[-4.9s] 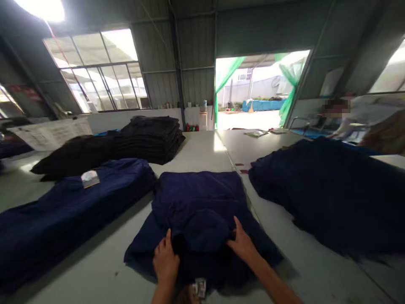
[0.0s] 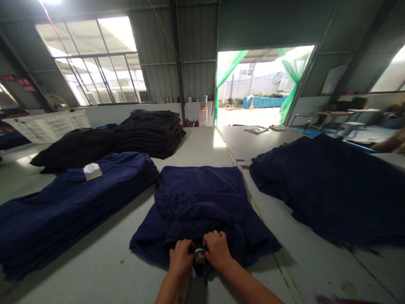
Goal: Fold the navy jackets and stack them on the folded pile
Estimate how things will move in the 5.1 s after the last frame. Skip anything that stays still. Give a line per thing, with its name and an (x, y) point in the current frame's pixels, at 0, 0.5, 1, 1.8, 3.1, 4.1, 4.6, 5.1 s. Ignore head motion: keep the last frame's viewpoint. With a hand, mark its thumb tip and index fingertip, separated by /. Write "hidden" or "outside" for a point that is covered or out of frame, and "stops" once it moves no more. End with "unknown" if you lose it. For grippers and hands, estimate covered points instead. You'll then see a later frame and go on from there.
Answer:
navy jacket with hang tag: (203, 216) (203, 217) (203, 217) (203, 217) (202, 218) (208, 221) (206, 211) (204, 207)
left hand: (191, 254)/(195, 250) (185, 260)/(193, 258) (185, 247)/(194, 245) (168, 242)/(178, 239) (204, 224)/(200, 208) (203, 236)/(201, 228) (195, 204)/(196, 203) (186, 188)/(188, 178)
right hand: (205, 249)/(203, 245) (210, 265)/(205, 254) (218, 245)/(211, 236) (243, 236)/(235, 237) (212, 219)/(210, 206) (220, 237)/(218, 223) (214, 206)/(213, 197) (219, 186)/(213, 178)

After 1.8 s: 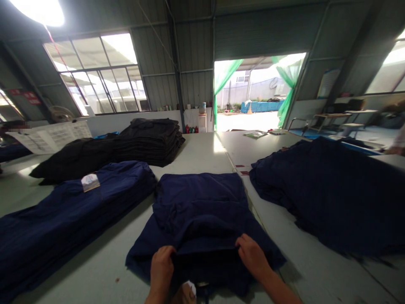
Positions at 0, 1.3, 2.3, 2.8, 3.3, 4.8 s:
navy jacket with hang tag: (202, 228) (202, 229) (208, 232) (206, 222) (204, 216) (215, 278)
left hand: (166, 258)/(177, 253) (203, 236)/(200, 219) (203, 250)/(201, 240) (194, 214)/(195, 212) (185, 197)/(187, 186) outside/(191, 298)
right hand: (245, 249)/(237, 250) (212, 230)/(210, 216) (221, 250)/(219, 234) (214, 216)/(213, 205) (219, 193)/(212, 185) outside/(246, 284)

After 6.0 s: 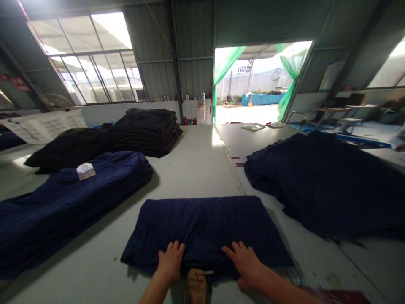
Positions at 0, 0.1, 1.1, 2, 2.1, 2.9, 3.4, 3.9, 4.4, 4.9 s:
navy jacket with hang tag: (206, 235) (206, 234) (206, 245) (209, 238) (209, 239) (209, 241) (209, 242) (197, 254) (197, 250) (174, 244)
left hand: (169, 279)/(184, 248) (170, 268)/(184, 246) (174, 221)/(182, 218) (195, 218)/(198, 219) (194, 218)/(197, 217) (192, 239)/(196, 221) (195, 232)/(194, 220) (197, 231)/(196, 218) (186, 225)/(186, 211) (158, 224)/(158, 213)
right hand: (244, 284)/(223, 248) (243, 266)/(223, 246) (235, 214)/(228, 213) (209, 221)/(206, 211) (207, 220)/(204, 211) (202, 246)/(196, 223) (203, 246)/(196, 226) (205, 239)/(198, 225) (193, 228)/(188, 217) (168, 229)/(160, 217)

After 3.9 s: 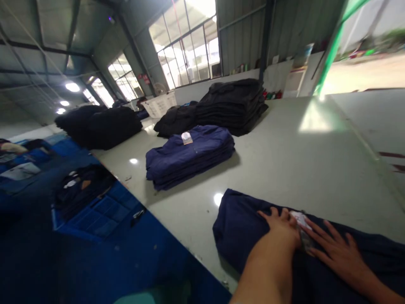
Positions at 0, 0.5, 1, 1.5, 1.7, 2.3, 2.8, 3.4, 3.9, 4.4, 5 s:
navy jacket with hang tag: (304, 258) (312, 266) (270, 241) (254, 231) (252, 226) (202, 167) (191, 162) (189, 162) (191, 167) (219, 140) (219, 140)
left hand: (305, 233)/(299, 216) (283, 217)/(280, 201) (245, 200)/(244, 189) (206, 188)/(212, 179) (202, 188)/(206, 189) (165, 159)/(165, 159) (158, 144)/(157, 143) (170, 146)/(168, 142) (173, 152)/(170, 149) (184, 156)/(187, 151) (225, 170)/(227, 160)
right hand: (311, 247)/(300, 225) (292, 225)/(283, 209) (256, 210)/(248, 194) (273, 194)/(265, 182) (270, 192)/(264, 189) (235, 131)/(230, 134) (198, 120)/(197, 120) (201, 130)/(204, 125) (203, 137)/(206, 133) (201, 148)/(204, 143) (248, 173)/(247, 161)

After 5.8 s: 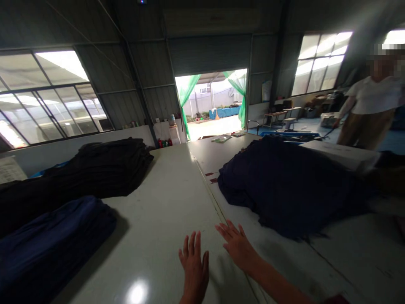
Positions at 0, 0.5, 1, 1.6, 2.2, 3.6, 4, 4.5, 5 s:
navy jacket with hang tag: (282, 180) (282, 180) (282, 180) (281, 183) (261, 223) (201, 253) (206, 257) (205, 262) (204, 261)
left hand: (202, 250)/(198, 234) (237, 236)/(234, 220) (266, 222)/(270, 207) (258, 215)/(263, 217) (190, 256)/(192, 259) (173, 253)/(171, 254) (187, 237)/(192, 225) (182, 244)/(189, 246) (182, 258)/(186, 264)
right hand: (230, 245)/(215, 227) (267, 232)/(253, 215) (291, 225)/(276, 207) (283, 227)/(271, 205) (244, 248)/(236, 228) unknown

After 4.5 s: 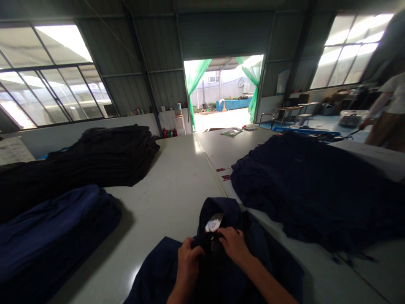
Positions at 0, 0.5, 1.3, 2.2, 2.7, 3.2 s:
left hand: (197, 252)/(204, 254) (198, 272)/(203, 280) (204, 268)/(208, 269) (185, 251)/(192, 241) (164, 285)/(170, 246) outside/(157, 272)
right hand: (223, 238)/(216, 232) (219, 264)/(212, 254) (222, 237)/(218, 254) (224, 263)/(217, 257) (245, 291)/(223, 239) (242, 284)/(223, 235)

